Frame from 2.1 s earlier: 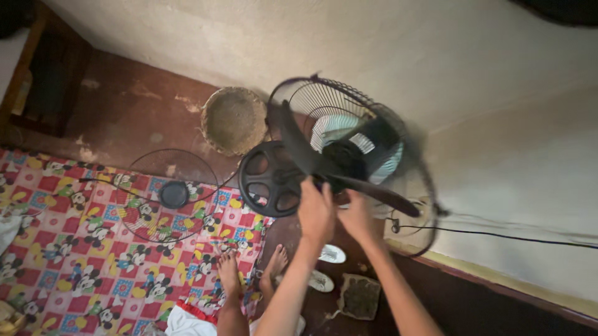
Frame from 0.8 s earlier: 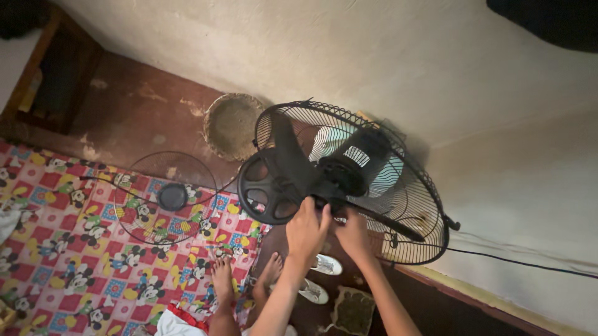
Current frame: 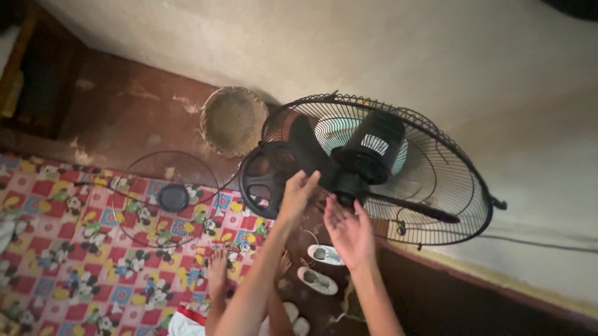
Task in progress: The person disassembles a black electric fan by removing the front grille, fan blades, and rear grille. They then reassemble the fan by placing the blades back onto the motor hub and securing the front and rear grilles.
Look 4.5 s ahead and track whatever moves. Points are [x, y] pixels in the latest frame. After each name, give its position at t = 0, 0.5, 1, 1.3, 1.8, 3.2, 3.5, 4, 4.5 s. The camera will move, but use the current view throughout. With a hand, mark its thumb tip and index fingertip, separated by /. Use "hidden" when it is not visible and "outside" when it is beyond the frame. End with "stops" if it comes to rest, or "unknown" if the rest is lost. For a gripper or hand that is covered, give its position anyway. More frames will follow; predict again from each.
black three-blade fan propeller: [349, 187] [355, 192] [360, 199] [361, 197] [361, 199] [364, 194] [364, 193] [361, 199] [360, 202]
black round blade cap: [346, 200] [351, 206] [356, 213] [356, 210] [355, 211] [359, 208] [355, 204] [351, 210] [351, 213]
black fan motor head on stand: [374, 146] [376, 149] [372, 150] [365, 145] [372, 146] [383, 150] [384, 148] [382, 153] [382, 157]
left hand: [319, 175]/[322, 176] [325, 182]/[327, 183] [326, 190]/[325, 195] [328, 196]/[325, 196] [325, 195]/[323, 196] [327, 188]/[323, 194] [329, 188]/[330, 187] [330, 191]/[329, 187] [359, 231]/[353, 211]
right hand: [358, 202]/[334, 196] [360, 205]/[343, 212] [349, 209]/[352, 211] [358, 211]/[351, 208] [358, 210]/[350, 214] [361, 210]/[372, 212] [358, 206]/[361, 208] [357, 218]/[347, 218] [376, 218]/[373, 213]

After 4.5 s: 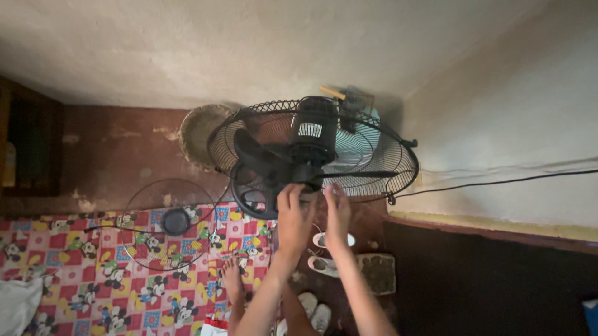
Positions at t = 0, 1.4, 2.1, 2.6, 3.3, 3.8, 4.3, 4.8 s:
black three-blade fan propeller: [306, 176] [307, 172] [300, 165] [294, 163] [302, 163] [297, 167] [294, 162] [294, 162]
black round blade cap: [306, 189] [303, 185] [292, 178] [287, 176] [295, 177] [289, 180] [285, 175] [288, 175]
black fan motor head on stand: [314, 130] [320, 127] [325, 125] stops
left hand: [312, 203]/[300, 186] [292, 187]/[305, 197] [296, 182]/[293, 185] [290, 176]/[279, 171] [300, 185]/[293, 179] [293, 178]/[288, 181] [287, 172]/[287, 180] [287, 193]/[279, 177]
right hand: [329, 188]/[330, 185] [323, 184]/[322, 192] [304, 179]/[303, 181] [299, 177]/[308, 192] [298, 184]/[291, 188] [305, 189]/[314, 186] [301, 181]/[309, 177] [301, 181]/[312, 171]

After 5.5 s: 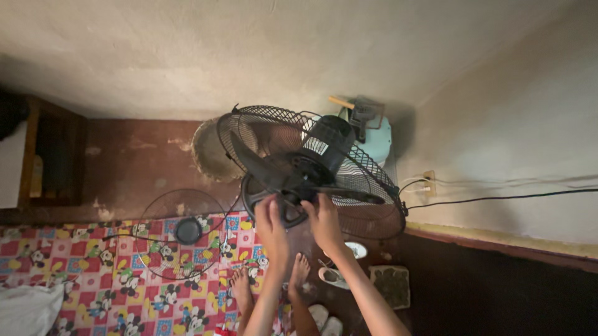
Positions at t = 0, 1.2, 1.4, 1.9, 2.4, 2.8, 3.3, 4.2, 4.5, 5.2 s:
black three-blade fan propeller: [295, 187] [301, 188] [295, 187] [301, 184] [301, 184] [301, 184] [302, 188] [305, 193] [302, 201] [285, 237]
black round blade cap: [289, 199] [294, 199] [288, 203] [292, 201] [279, 211] [274, 228] [280, 216] [281, 217] [269, 227] [243, 251]
left hand: [274, 209]/[278, 201] [285, 196]/[280, 198] [307, 202]/[279, 198] [313, 201]/[284, 187] [294, 208]/[274, 198] [251, 209]/[265, 213] [284, 194]/[283, 192] [295, 207]/[294, 199] [292, 210]/[288, 207] [265, 236]/[261, 231]
right hand: [304, 203]/[312, 199] [304, 204]/[312, 192] [303, 210]/[312, 198] [359, 247]/[369, 232] [363, 173]/[384, 140] [384, 228]/[388, 224] [317, 207]/[322, 195] [306, 205]/[318, 198] [306, 220]/[318, 207] [300, 244]/[301, 237]

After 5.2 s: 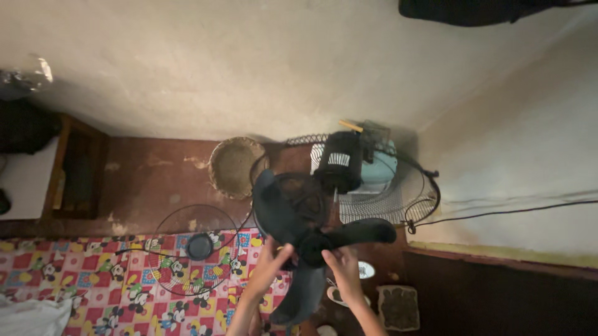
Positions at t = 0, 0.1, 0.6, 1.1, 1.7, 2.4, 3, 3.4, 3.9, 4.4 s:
black three-blade fan propeller: [311, 245] [312, 245] [283, 248] [260, 246] [238, 240] [197, 239] [197, 256] [209, 247] stops
black round blade cap: [274, 256] [270, 258] [279, 257] [264, 248] [244, 240] [201, 238] [200, 257] [205, 251] stops
left hand: [291, 244]/[286, 241] [269, 247]/[266, 235] [277, 265]/[272, 249] [233, 254]/[201, 252] [231, 252]/[225, 237] [192, 242]/[190, 243] [196, 250]/[188, 252] [189, 235]/[185, 233] [295, 203]/[298, 207] [339, 198]/[330, 198]
right hand: [325, 251]/[324, 246] [326, 252]/[324, 250] [297, 249]/[297, 251] [271, 243]/[279, 252] [252, 238]/[259, 245] [205, 235]/[208, 238] [205, 254]/[207, 253] [214, 249]/[213, 243] [326, 219]/[323, 216] [358, 205]/[346, 208]

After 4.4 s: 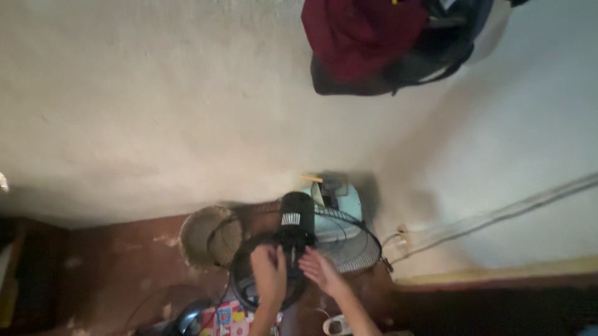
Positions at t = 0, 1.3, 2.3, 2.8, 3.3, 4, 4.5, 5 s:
black wire rear fan grille: [295, 245] [300, 227] [300, 231] [294, 232] [297, 236] [298, 238] [300, 233] [305, 232]
left hand: [282, 247]/[273, 248] [269, 214]/[273, 195] [268, 215]/[271, 198] [274, 218]/[275, 200] stops
right hand: [312, 249]/[303, 255] [289, 240]/[294, 255] [292, 238]/[296, 249] [282, 241]/[298, 248] [305, 248]/[296, 252] [295, 246]/[299, 248] [318, 252]/[314, 250] [310, 249]/[308, 250]

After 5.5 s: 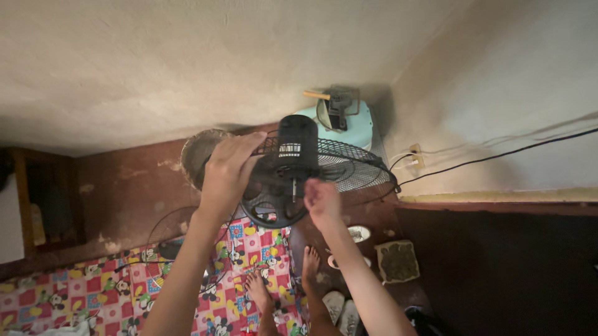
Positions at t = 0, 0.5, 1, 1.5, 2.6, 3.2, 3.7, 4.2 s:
black grille locking ring: [295, 175] [296, 177] [296, 175] [296, 177] [295, 175] [294, 175] [297, 183] [296, 197]
right hand: [322, 185]/[316, 183] [318, 188]/[309, 189] [325, 186]/[315, 188] [316, 186]/[300, 187] [304, 174]/[294, 183] [323, 180]/[314, 183] [309, 179]/[304, 182] [305, 190]/[301, 194]

